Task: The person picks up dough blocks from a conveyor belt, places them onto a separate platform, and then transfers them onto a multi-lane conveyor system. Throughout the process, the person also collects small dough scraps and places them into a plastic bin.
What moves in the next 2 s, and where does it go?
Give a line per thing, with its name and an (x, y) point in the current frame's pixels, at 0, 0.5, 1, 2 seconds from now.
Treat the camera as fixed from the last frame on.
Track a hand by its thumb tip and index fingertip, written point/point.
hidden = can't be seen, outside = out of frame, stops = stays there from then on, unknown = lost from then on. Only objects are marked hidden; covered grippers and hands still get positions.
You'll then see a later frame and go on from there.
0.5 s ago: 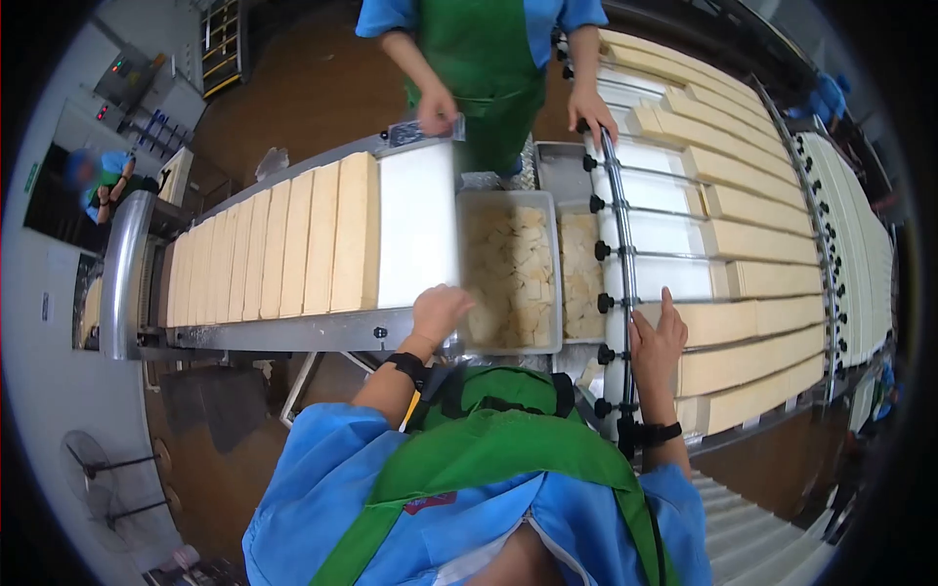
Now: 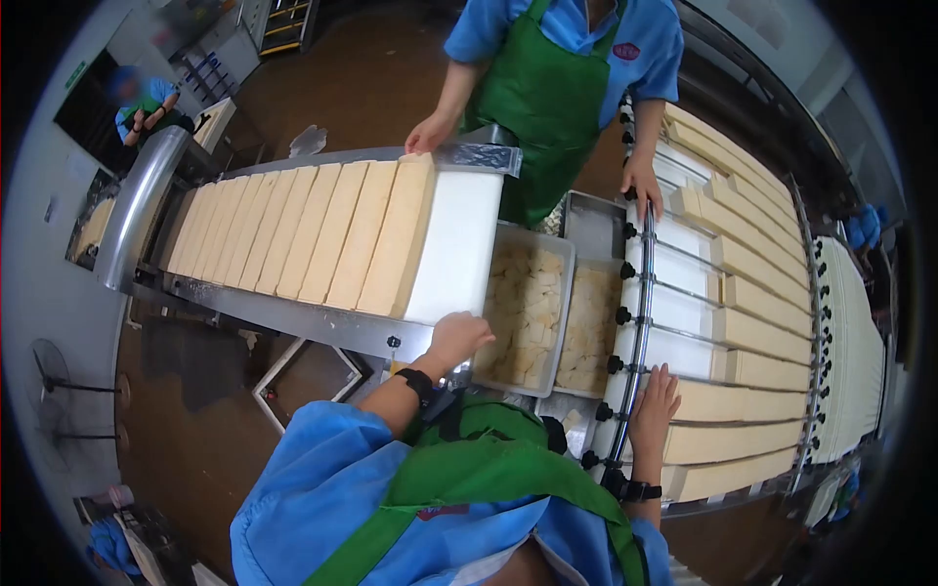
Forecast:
long pale dough block: (362, 234) (362, 234) (376, 237) (408, 244)
left hand: (493, 339)/(483, 337) (450, 332)/(448, 332) (357, 306)/(337, 295) (378, 308)/(359, 279)
right hand: (643, 394)/(658, 367) (599, 374)/(625, 340) (420, 318)/(416, 304) (422, 185)/(453, 169)

